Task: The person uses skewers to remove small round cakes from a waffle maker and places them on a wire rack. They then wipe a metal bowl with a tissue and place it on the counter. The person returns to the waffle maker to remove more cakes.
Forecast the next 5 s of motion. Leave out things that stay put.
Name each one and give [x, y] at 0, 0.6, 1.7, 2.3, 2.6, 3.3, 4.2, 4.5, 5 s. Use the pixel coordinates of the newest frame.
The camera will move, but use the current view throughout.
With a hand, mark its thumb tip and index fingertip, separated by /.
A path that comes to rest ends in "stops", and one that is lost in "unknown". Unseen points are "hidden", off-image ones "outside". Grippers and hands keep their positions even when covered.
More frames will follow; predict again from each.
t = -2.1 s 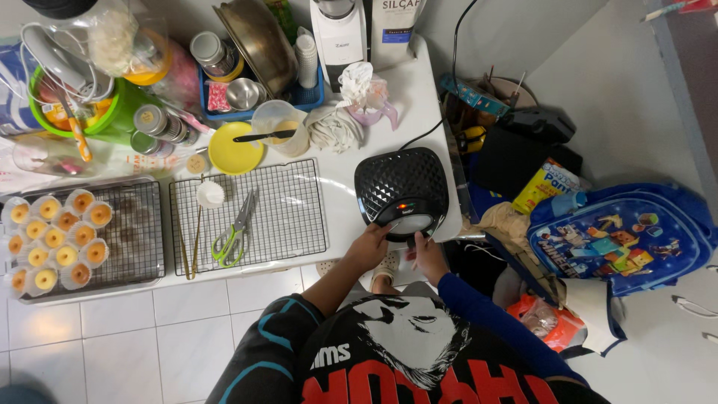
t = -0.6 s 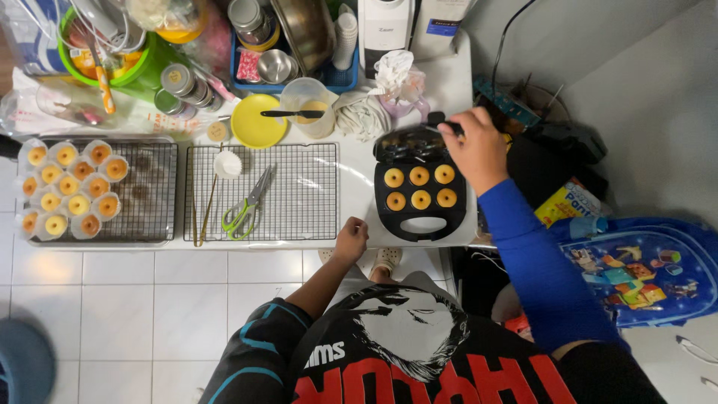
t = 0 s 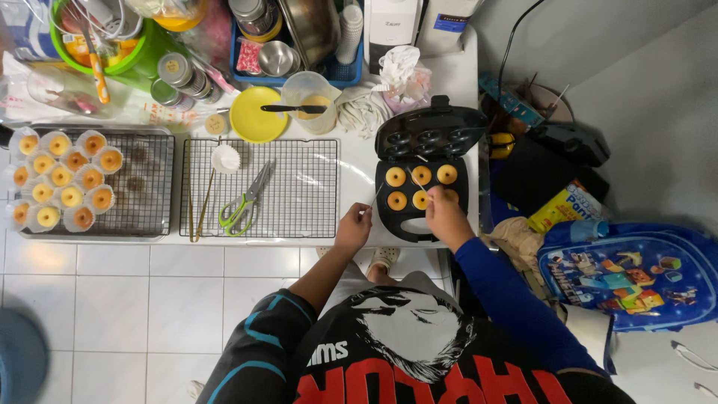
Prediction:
thin skewer: [375, 195] [375, 192] [312, 181] [315, 181] [364, 186] [401, 183] [401, 186] [403, 184] [396, 186]
thin skewer: [420, 185] [409, 185] [341, 166] [350, 180] [423, 185] [430, 185] [439, 187] [440, 186] [430, 183]
small round donut cake: [395, 176] [395, 176] [318, 161] [321, 152] stops
left hand: [370, 210]/[369, 209] [369, 211]/[367, 204] [310, 201]/[308, 194] [314, 200]/[313, 193] [357, 203]/[357, 196] [390, 204]/[389, 197] [392, 197]/[393, 193] [395, 199]/[394, 193] [389, 203]/[388, 196]
right hand: [428, 201]/[431, 194] [417, 208]/[421, 201] [340, 186]/[341, 181] [360, 198]/[360, 194] [427, 197]/[429, 190] [440, 210]/[442, 204] [448, 206]/[451, 202] [447, 205]/[450, 200] [441, 203]/[442, 195]

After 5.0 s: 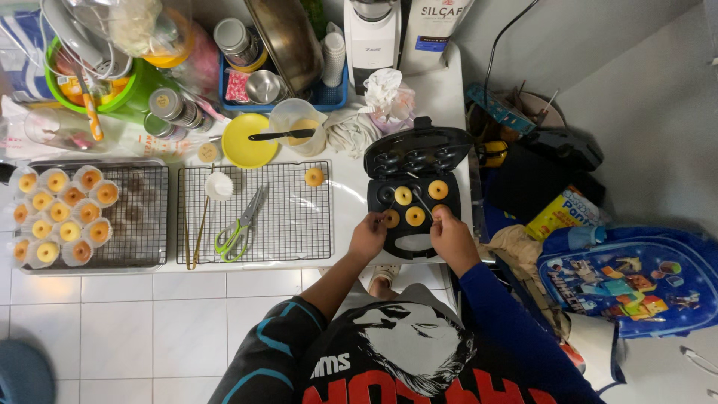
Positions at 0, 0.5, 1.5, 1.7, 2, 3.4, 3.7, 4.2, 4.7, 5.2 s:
thin skewer: [389, 206] [369, 208] [378, 208] [377, 209] [377, 219] [366, 234] [372, 230] [377, 227] [371, 205] [369, 209]
thin skewer: [422, 202] [393, 204] [403, 205] [403, 207] [405, 213] [402, 234] [404, 230] [405, 223] [406, 203] [400, 207]
small round donut cake: [403, 195] [379, 190] [387, 196] stops
left hand: [383, 223]/[383, 216] [365, 221]/[365, 214] [370, 225]/[370, 218] [369, 227]/[370, 221] [367, 236]/[368, 227] [355, 256]/[357, 247] [362, 251]/[363, 241] [366, 248]/[367, 239] [362, 225]/[363, 217] [362, 228]/[362, 220]
right hand: [434, 221]/[435, 213] [406, 219]/[405, 213] [415, 220]/[415, 217] [416, 223]/[416, 219] [418, 231]/[419, 226] [412, 252]/[415, 246] [414, 249]/[417, 242] [417, 243]/[420, 238] [413, 220]/[415, 213] [407, 225]/[410, 217]

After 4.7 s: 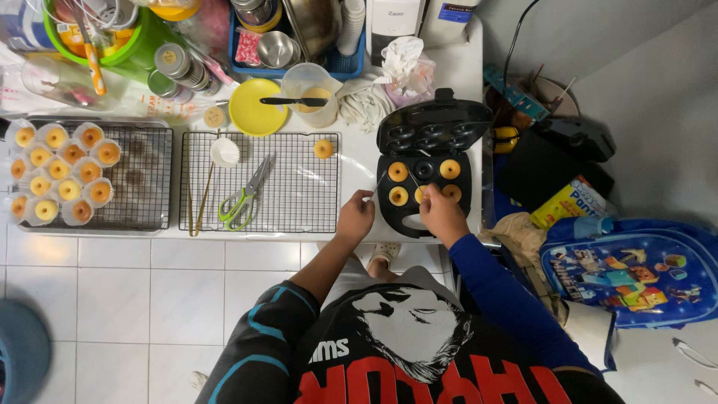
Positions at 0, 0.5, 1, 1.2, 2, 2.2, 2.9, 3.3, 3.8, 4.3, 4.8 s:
thin skewer: [379, 183] [378, 186] [386, 187] [393, 200] [402, 213] [404, 211] [416, 209] [425, 207] [432, 203] [432, 199] [441, 201]
thin skewer: [416, 183] [410, 187] [423, 185] [439, 200] [438, 211] [440, 212] [465, 212] [470, 208] [466, 209] [466, 211] [491, 216]
left hand: [369, 202]/[370, 195] [369, 206]/[369, 198] [374, 208]/[375, 199] [384, 215]/[384, 206] [394, 224]/[394, 215] [395, 225]/[394, 216] [404, 224]/[405, 215] [414, 220]/[415, 211] [420, 218]/[419, 210] [421, 212]/[420, 204] [431, 213]/[432, 205]
right hand: [422, 200]/[425, 194] [417, 205]/[420, 198] [432, 206]/[435, 202] [446, 215]/[450, 212] [446, 237]/[449, 230] [447, 237]/[451, 229] [465, 228]/[470, 224] [473, 232]/[477, 228] [469, 233]/[474, 229] [471, 231]/[473, 228] [485, 234]/[489, 229]

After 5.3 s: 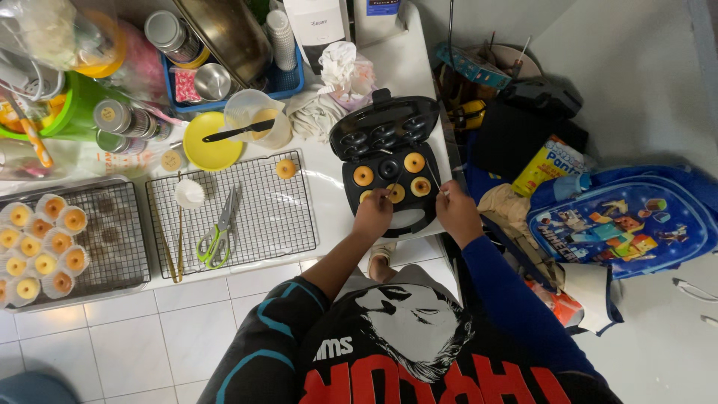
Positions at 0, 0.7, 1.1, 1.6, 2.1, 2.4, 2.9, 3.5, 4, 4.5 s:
thin skewer: [393, 183] [392, 176] [401, 176] [396, 173] [369, 191] [359, 198] [352, 194] [342, 192] [343, 195] [360, 196]
thin skewer: [432, 176] [418, 182] [430, 172] [431, 174] [416, 176] [430, 179] [409, 183] [367, 185] [358, 191] [376, 185]
small round donut cake: [363, 175] [363, 175] [363, 175] [363, 175] [363, 175] [363, 175] [363, 175] [356, 176] [347, 179] [355, 174]
left hand: [387, 200]/[387, 193] [384, 194]/[384, 187] [394, 195]/[393, 188] [388, 192]/[388, 185] [363, 207]/[363, 198] [355, 209]/[356, 201] [347, 210]/[347, 201] [335, 215]/[335, 208] [339, 214]/[339, 206] [351, 219]/[353, 209]
right hand: [440, 195]/[442, 189] [427, 196]/[430, 191] [436, 190]/[439, 186] [437, 191]/[440, 187] [420, 188]/[423, 184] [433, 194]/[437, 191] [413, 194]/[417, 190] [381, 201]/[382, 196] [369, 204]/[371, 198] [388, 201]/[390, 194]

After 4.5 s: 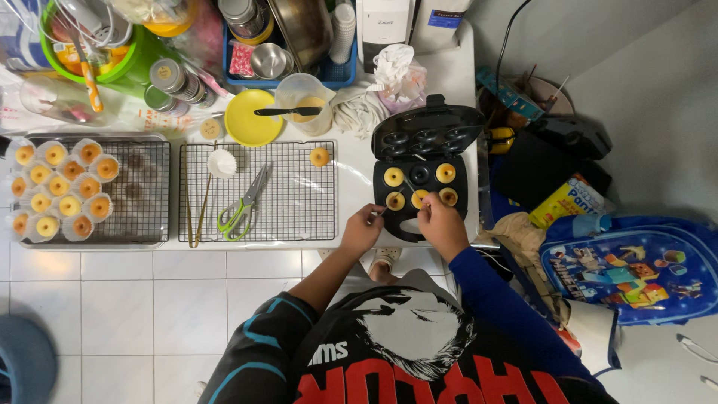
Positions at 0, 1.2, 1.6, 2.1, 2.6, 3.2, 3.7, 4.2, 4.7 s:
thin skewer: [393, 198] [384, 187] [381, 196] [384, 212] [341, 193] [291, 172] [289, 178] [293, 192] [315, 200]
thin skewer: [413, 191] [408, 189] [412, 201] [410, 215] [403, 219] [334, 166] [319, 168] [316, 176] [335, 199]
small round donut cake: [320, 156] [320, 156] [320, 156] [320, 156] [320, 156] [320, 156] [307, 166] [305, 177] [325, 184]
left hand: [379, 219]/[382, 209] [376, 203]/[376, 195] [372, 216]/[371, 206] [375, 229]/[376, 220] [351, 238]/[354, 229] [290, 193]/[289, 185] [287, 196]/[287, 189] [290, 211]/[289, 204] [310, 219]/[312, 211]
right hand: [422, 209]/[425, 202] [416, 204]/[418, 200] [416, 219]/[419, 217] [418, 232]/[421, 231] [408, 238]/[410, 231] [343, 183]/[346, 177] [324, 184]/[326, 179] [318, 192]/[319, 187] [344, 214]/[346, 208]

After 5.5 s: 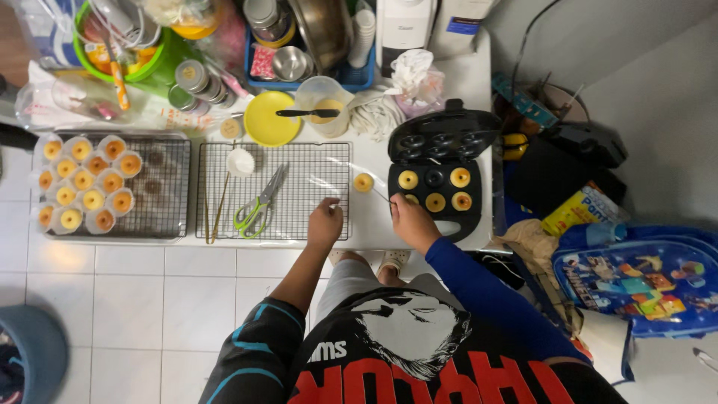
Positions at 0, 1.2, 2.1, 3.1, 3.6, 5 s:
thin skewer: [342, 194] [352, 196] [373, 195] [415, 193] [415, 194] [430, 194]
thin skewer: [380, 194] [372, 185] [398, 186] [462, 186] [456, 185] [455, 211]
small round donut cake: [362, 182] [360, 179] [381, 182] [443, 175] [434, 172] [447, 178]
left hand: [338, 208]/[337, 201] [347, 214]/[347, 208] [366, 213]/[366, 205] [409, 204]/[409, 198] [408, 203]/[407, 197] [419, 208]/[420, 201]
right hand: [392, 208]/[394, 203] [383, 192]/[381, 189] [414, 196]/[411, 194] [475, 202]/[475, 197] [471, 206]/[470, 197] [457, 224]/[460, 220]

